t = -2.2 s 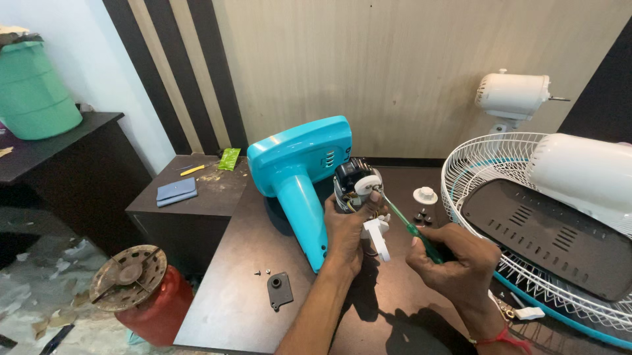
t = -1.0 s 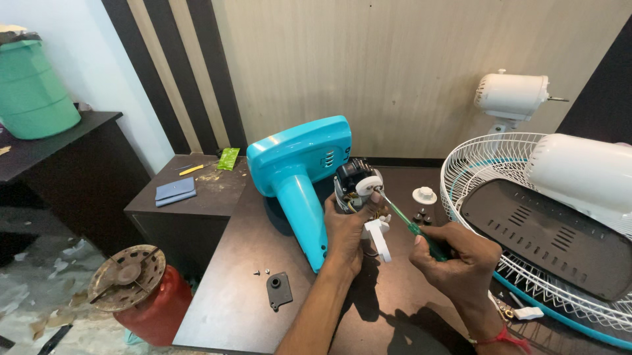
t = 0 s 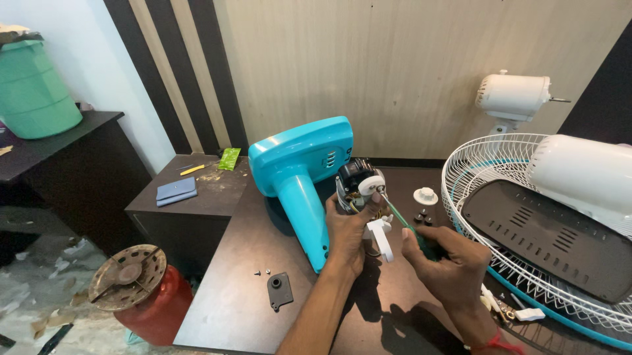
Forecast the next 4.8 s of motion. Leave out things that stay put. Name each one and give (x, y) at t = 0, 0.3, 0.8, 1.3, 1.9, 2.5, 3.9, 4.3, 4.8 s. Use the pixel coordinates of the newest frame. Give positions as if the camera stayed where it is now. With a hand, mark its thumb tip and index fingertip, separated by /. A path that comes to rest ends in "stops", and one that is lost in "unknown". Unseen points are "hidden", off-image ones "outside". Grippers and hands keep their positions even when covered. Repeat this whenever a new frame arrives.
right hand: (407, 232)/(413, 232) (407, 234)/(409, 235) (420, 227)/(396, 230) (403, 229)/(407, 249) (408, 223)/(410, 228) (406, 226)/(407, 238) (410, 220)/(414, 221) (403, 227)/(408, 219) (407, 220)/(404, 219)

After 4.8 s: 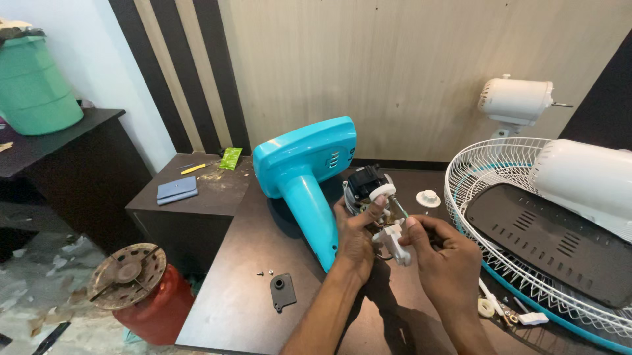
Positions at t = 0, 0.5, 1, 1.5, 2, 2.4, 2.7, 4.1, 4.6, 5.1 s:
fan motor assembly with white bracket: (369, 195) (371, 195) (376, 197) (377, 200) stops
left hand: (384, 201)/(367, 193) (376, 196)/(377, 189) (374, 195)/(382, 195) (372, 192)/(379, 196) (376, 194)/(382, 201) (374, 194)/(379, 199) (374, 194)/(380, 199) (374, 196)/(380, 201) (374, 196)/(384, 196) (374, 197)/(385, 199)

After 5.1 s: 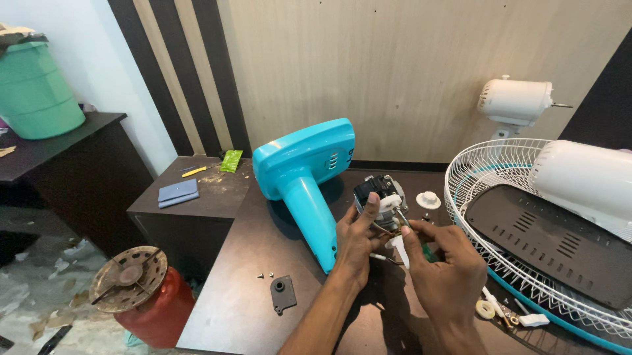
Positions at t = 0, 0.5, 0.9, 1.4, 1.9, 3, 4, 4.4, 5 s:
right hand: (405, 232)/(415, 221) (404, 234)/(412, 222) (402, 234)/(409, 224) (406, 228)/(400, 232) (403, 231)/(410, 222) (409, 237)/(415, 224) (404, 241)/(407, 226) (402, 239)/(404, 224) (409, 233)/(402, 229)

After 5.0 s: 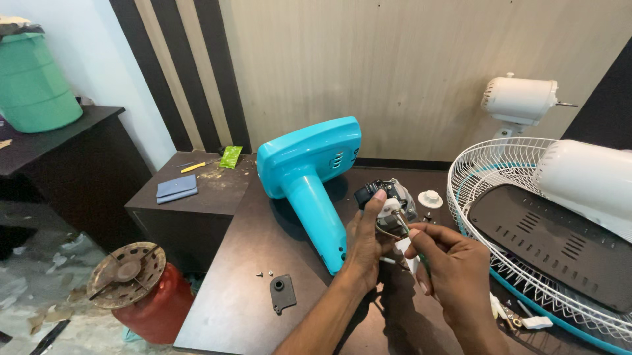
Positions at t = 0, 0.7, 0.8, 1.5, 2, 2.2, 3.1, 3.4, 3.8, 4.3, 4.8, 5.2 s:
green-handled screwdriver: (413, 241) (412, 242) (414, 241) (410, 241) (441, 242) (440, 237) (411, 194) (395, 187) (395, 183) (402, 181) (397, 183) (404, 174)
fan motor assembly with white bracket: (388, 207) (388, 208) (389, 208) (390, 209) (391, 213) (388, 212) (381, 213) (372, 213) (372, 215) (380, 218) stops
left hand: (379, 198)/(393, 208) (379, 197)/(392, 206) (379, 197)/(394, 208) (383, 199)/(396, 209) (378, 197)/(400, 207) (371, 196)/(402, 206) (346, 189)/(384, 196) (340, 190)/(379, 192) (336, 191)/(378, 193) (356, 229)/(365, 173) (353, 227)/(362, 194) (356, 225)/(367, 194)
right hand: (415, 233)/(407, 229) (403, 237)/(406, 222) (404, 236)/(407, 222) (400, 241)/(409, 228) (429, 248)/(436, 229) (434, 239)/(433, 227) (385, 218)/(396, 205) (374, 203)/(399, 208) (369, 201)/(398, 206) (376, 200)/(405, 206) (373, 205)/(403, 207) (378, 203)/(410, 197)

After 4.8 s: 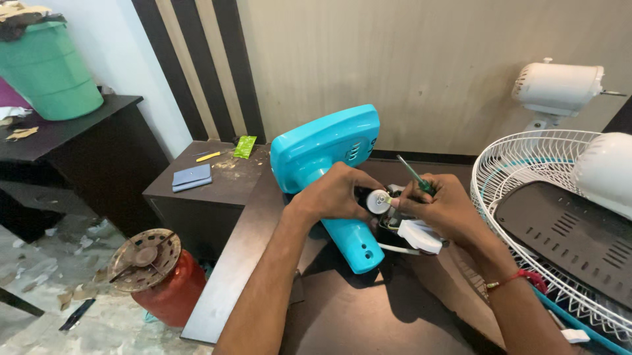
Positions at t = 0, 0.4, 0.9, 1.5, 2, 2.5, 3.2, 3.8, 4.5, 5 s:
green-handled screwdriver: (421, 180) (430, 171) (431, 167) (440, 163) (412, 159) (456, 150) (397, 184) (405, 172) (423, 174) (416, 179)
left hand: (370, 227)/(382, 192) (374, 225)/(386, 192) (373, 234)/(396, 184) (384, 219)/(393, 189) (377, 217)/(393, 184) stops
right hand: (393, 203)/(428, 208) (399, 201)/(435, 197) (398, 196)/(433, 192) (406, 186)/(438, 189) (428, 164)/(424, 151) (435, 155)/(438, 148) (386, 200)/(386, 185) (392, 189)/(393, 172) (411, 179)/(408, 174) (407, 188)/(402, 179)

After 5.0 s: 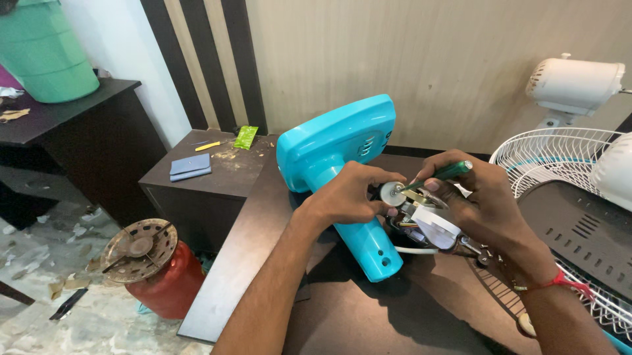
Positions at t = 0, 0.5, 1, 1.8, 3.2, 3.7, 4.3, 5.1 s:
green-handled screwdriver: (438, 176) (441, 175) (433, 177) (423, 180) (426, 177) (428, 179) (435, 173) (433, 174)
right hand: (428, 184)/(423, 175) (432, 183)/(425, 174) (427, 190)/(421, 146) (430, 194)/(417, 135) (428, 192)/(417, 154) (423, 188)/(420, 164) (434, 176)/(430, 156) (430, 179)/(428, 157)

